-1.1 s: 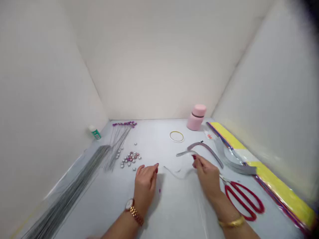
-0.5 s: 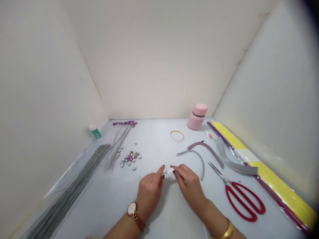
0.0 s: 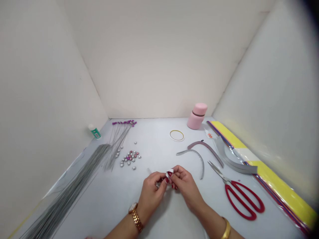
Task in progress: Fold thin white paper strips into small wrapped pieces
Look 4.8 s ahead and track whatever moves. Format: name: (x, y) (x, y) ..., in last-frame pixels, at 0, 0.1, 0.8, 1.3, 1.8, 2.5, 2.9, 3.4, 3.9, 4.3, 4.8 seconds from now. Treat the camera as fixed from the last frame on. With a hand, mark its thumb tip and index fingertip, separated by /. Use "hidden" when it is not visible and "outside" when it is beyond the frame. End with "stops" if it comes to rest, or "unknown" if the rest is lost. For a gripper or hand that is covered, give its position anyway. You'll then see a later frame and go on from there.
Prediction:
thin white paper strip: (169, 173) (169, 173) (161, 174) (164, 178) (164, 176) (167, 175) (166, 177) (173, 175) (176, 170) (168, 172) (173, 171)
left hand: (167, 180)/(171, 182) (168, 181)/(171, 181) (155, 166)/(156, 172) (159, 170)/(159, 175) (162, 174)/(162, 178) (166, 179)/(169, 184) (163, 177)/(167, 182) (166, 181)/(168, 186) (171, 182)/(169, 189) (168, 181)/(170, 191) (168, 185)/(174, 196)
right hand: (169, 173)/(171, 176) (169, 174)/(172, 176) (168, 184)/(163, 180) (170, 173)/(167, 175) (163, 182)/(166, 192) (167, 178)/(168, 174) (166, 180)/(166, 179) (179, 165)/(179, 165) (187, 159)/(187, 159) (169, 174)/(171, 181) (173, 167)/(173, 174)

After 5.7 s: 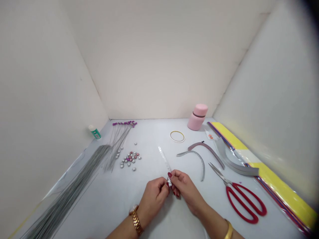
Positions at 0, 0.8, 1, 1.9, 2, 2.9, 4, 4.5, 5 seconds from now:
thin white paper strip: (167, 165) (175, 165) (171, 165) (172, 167) (170, 167) (171, 165) (170, 165) (173, 164) (169, 167)
left hand: (167, 185)/(171, 196) (169, 183)/(171, 186) (168, 182)/(171, 186) (168, 182)/(170, 182) (168, 184)/(172, 185) (169, 180)/(170, 187) (166, 183)/(170, 189) (169, 178)/(170, 185) (166, 180)/(169, 185)

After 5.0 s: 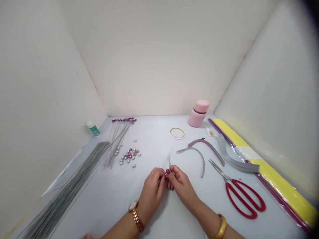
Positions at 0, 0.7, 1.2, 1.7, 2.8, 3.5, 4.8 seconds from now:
thin white paper strip: (168, 164) (173, 160) (169, 161) (161, 160) (171, 161) (170, 161) (162, 162)
left hand: (165, 177)/(168, 182) (165, 174)/(167, 179) (161, 175)/(166, 178) (163, 179)/(167, 183) (163, 176)/(167, 181) (164, 172)/(166, 180) (163, 171)/(164, 175)
right hand: (167, 170)/(168, 177) (168, 169)/(170, 177) (166, 171)/(169, 179) (166, 172)/(168, 179) (168, 169)/(169, 176) (169, 168)/(170, 175) (163, 177)/(164, 184)

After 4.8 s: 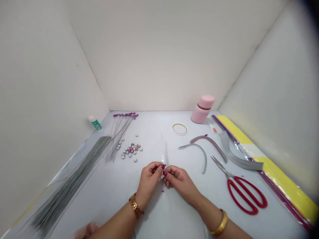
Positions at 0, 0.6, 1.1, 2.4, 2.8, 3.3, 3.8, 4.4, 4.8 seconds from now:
thin white paper strip: (164, 157) (167, 157) (169, 157) (173, 157) (169, 157) (165, 170) stops
left hand: (164, 166)/(166, 170) (165, 168)/(165, 173) (163, 172)/(167, 176) (165, 168)/(161, 167) (166, 168)/(163, 167) (166, 174)/(169, 171) (165, 169)/(166, 174) stops
right hand: (165, 172)/(165, 179) (168, 167)/(169, 172) (168, 166)/(169, 174) (168, 167)/(169, 174) (168, 167)/(168, 172) (169, 168)/(169, 173) stops

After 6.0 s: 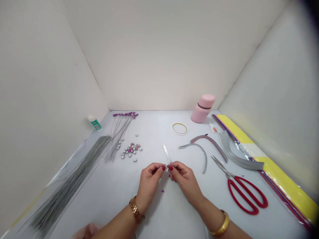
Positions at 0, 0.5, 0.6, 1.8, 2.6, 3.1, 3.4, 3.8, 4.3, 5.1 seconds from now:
thin white paper strip: (167, 157) (167, 165) (166, 167) (175, 197) (176, 194) (176, 194) (175, 194) (176, 181) (162, 187) (155, 155)
left hand: (164, 167)/(167, 169) (165, 167)/(167, 169) (166, 168)/(166, 170) (163, 167)/(163, 168) (162, 163)/(165, 167) (164, 168)/(166, 168) (164, 171)/(169, 171) (166, 172)/(172, 169) (166, 168)/(169, 170) (160, 164)/(158, 165)
right hand: (171, 167)/(168, 169) (169, 171)/(167, 176) (169, 170)/(168, 176) (166, 173)/(167, 182) (169, 170)/(171, 175) (168, 170)/(170, 177) (168, 170)/(170, 177) (171, 167)/(167, 171) (168, 169)/(168, 176) (168, 170)/(168, 174)

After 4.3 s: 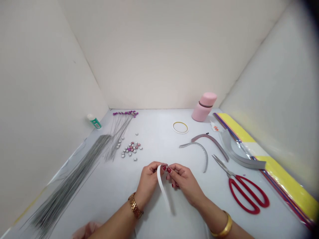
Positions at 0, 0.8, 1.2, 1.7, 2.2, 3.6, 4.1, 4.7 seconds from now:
thin white paper strip: (162, 186) (155, 155) (160, 155) (167, 166) (166, 171) (169, 181) (166, 181) (167, 179)
left hand: (166, 167)/(169, 169) (160, 163)/(158, 164) (164, 170)/(168, 168) (166, 167)/(168, 169) (165, 166)/(166, 166) (165, 166)/(167, 167) (165, 170)/(171, 169) (165, 169)/(170, 167)

